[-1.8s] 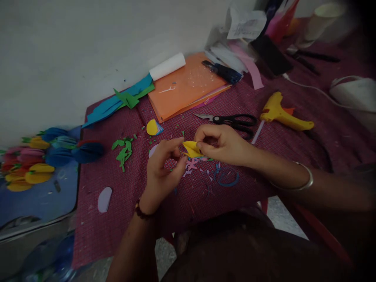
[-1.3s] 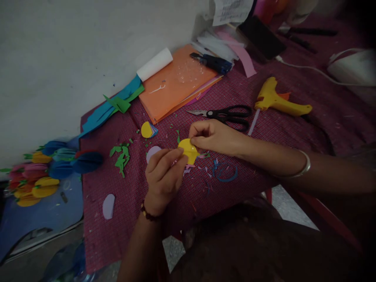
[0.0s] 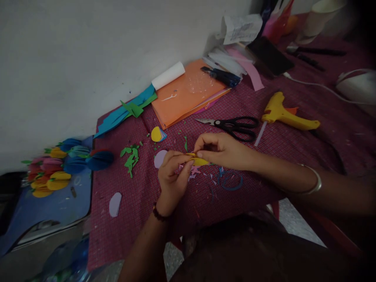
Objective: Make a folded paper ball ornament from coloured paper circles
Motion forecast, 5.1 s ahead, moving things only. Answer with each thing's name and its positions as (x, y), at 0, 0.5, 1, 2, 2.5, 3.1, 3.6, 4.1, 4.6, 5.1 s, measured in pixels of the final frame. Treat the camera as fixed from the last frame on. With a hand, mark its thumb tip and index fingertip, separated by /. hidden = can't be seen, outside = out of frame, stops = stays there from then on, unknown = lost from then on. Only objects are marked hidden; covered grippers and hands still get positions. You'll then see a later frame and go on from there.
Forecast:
folded yellow paper circle: (199, 160) (196, 159) (196, 161) (191, 159) (194, 150) (197, 151) (198, 155) (206, 168) (205, 144) (205, 139)
left hand: (192, 162)/(194, 159) (193, 162)/(192, 161) (193, 160)/(192, 164) (188, 164)/(187, 168) (177, 151)/(187, 164) (178, 151)/(193, 167) (190, 161)/(184, 176) (200, 165)/(192, 178) (158, 160)/(167, 152) (158, 161)/(168, 156)
right hand: (198, 155)/(199, 156) (197, 155)/(200, 159) (197, 156)/(200, 161) (199, 140)/(199, 141) (196, 149)/(204, 153) (199, 153)/(202, 157) (196, 161)/(202, 162) (194, 168)/(201, 169) (204, 145)/(198, 139) (204, 139)/(203, 139)

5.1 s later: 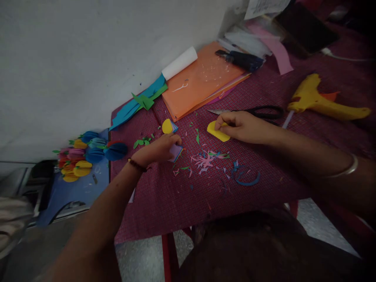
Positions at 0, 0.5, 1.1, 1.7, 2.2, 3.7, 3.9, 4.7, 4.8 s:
stack of folded paper circles with lilac top: (175, 153) (174, 154) (174, 150) (185, 151) (187, 150) (222, 174) (211, 172) (217, 166) (217, 166)
yellow hot glue gun: (320, 101) (320, 101) (320, 101) (320, 101) (320, 101) (318, 87) (306, 93) (250, 121) (252, 123)
left hand: (169, 154)/(179, 149) (170, 156)/(175, 154) (183, 155)/(179, 151) (190, 149)/(187, 147) (189, 153)/(186, 149) (215, 173)/(221, 176) (210, 171)/(218, 173) (213, 163)/(221, 164) (212, 163)/(220, 163)
right hand: (218, 131)/(217, 131) (215, 133)/(213, 135) (213, 137)/(212, 129) (218, 132)/(212, 116) (222, 128)/(222, 124) (321, 102)/(328, 85) unknown

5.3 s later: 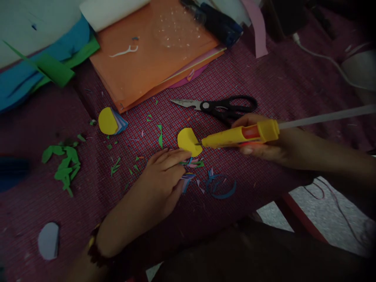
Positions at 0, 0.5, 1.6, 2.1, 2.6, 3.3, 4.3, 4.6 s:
folded yellow paper circle: hidden hidden hidden hidden hidden hidden (181, 124) (182, 138)
stack of folded paper circles with lilac top: (187, 181) (187, 181) (185, 182) (184, 182) (161, 166) (169, 179) hidden hidden
yellow hot glue gun: (244, 135) (225, 130) (225, 130) (256, 137) (274, 117) (291, 98) stops
left hand: (182, 177)/(190, 177) (183, 177)/(192, 175) (180, 177)/(190, 175) (179, 178)/(190, 176) (163, 168)/(163, 166) (174, 185)/(170, 170) unknown
right hand: (238, 151)/(234, 136) (221, 146)/(219, 130) (220, 146)/(219, 129) (252, 153)/(244, 134) unknown

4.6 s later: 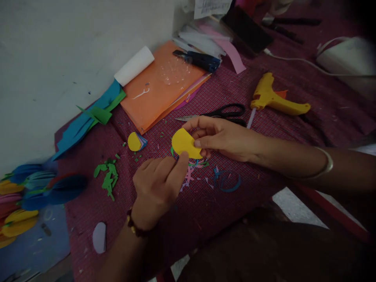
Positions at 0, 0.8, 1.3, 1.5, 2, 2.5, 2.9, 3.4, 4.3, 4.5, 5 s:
folded yellow paper circle: (184, 143) (189, 151) (198, 153) (205, 160) (191, 149) stops
left hand: (180, 166)/(186, 156) (175, 166)/(182, 159) (186, 168)/(193, 162) (186, 169)/(196, 161) (179, 160)/(185, 155) (182, 157)/(190, 152) (184, 157)/(190, 154) (186, 156)/(190, 154) (187, 156)/(190, 154) (187, 156)/(191, 154) (186, 155)/(190, 150)
right hand: (192, 144)/(184, 132) (207, 144)/(203, 149) (202, 146)/(209, 152) (203, 153)/(211, 155) (209, 142)/(206, 147) (208, 145)/(203, 149) (208, 144)/(203, 149) (208, 144)/(202, 148) (208, 145)/(205, 150) (208, 144)/(203, 146) (207, 144)/(198, 144)

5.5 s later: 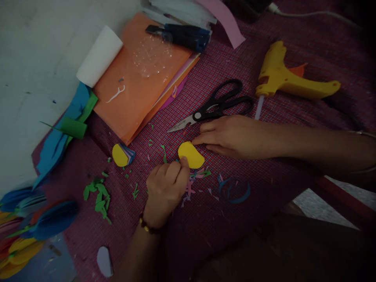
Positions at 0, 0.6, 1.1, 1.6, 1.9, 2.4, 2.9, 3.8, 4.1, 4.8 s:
stack of folded paper circles with lilac top: hidden hidden hidden hidden hidden hidden hidden (174, 203) (188, 213) hidden
yellow hot glue gun: (287, 79) (287, 79) (287, 79) (287, 79) (287, 79) (287, 79) (287, 79) (287, 79) (287, 79) outside
left hand: (183, 167)/(186, 162) (183, 168)/(186, 161) (181, 166)/(184, 161) (182, 164)/(184, 163) (184, 167)/(186, 160) (187, 169)/(189, 160) (185, 170)/(189, 163) (136, 198)/(162, 193) (179, 204)/(182, 204) (195, 201)/(200, 196)
right hand: (204, 147)/(193, 146) (204, 148)/(193, 148) (203, 148)/(188, 144) (202, 162)/(185, 144) (200, 161)/(188, 146) (202, 159)/(184, 145) (204, 163)/(196, 168) (185, 210)/(184, 211) (211, 204)/(208, 207) (354, 42)/(316, 26)

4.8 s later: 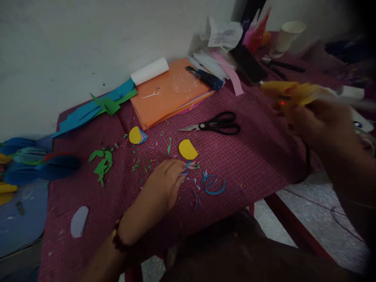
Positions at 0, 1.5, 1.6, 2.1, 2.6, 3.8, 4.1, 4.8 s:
stack of folded paper circles with lilac top: hidden hidden hidden hidden (165, 162) (172, 167) (173, 172) hidden
folded blue paper circle: hidden hidden hidden hidden hidden (179, 172) (181, 177) (184, 138)
yellow hot glue gun: (291, 92) (205, 145) (202, 142) (211, 142) (248, 107) (255, 116) stops
left hand: (184, 176)/(188, 175) (193, 172)/(194, 171) (193, 172)/(194, 171) (193, 172)/(195, 172) (166, 164)/(169, 161) (176, 164)/(175, 167) (175, 166)/(176, 170) (175, 160)/(182, 152)
right hand: (282, 107)/(272, 96) (209, 154)/(198, 146) (205, 151)/(195, 144) (213, 151)/(202, 144) (242, 118)/(245, 97) (181, 182)/(183, 173) (183, 182)/(186, 176) (189, 140)/(193, 141)

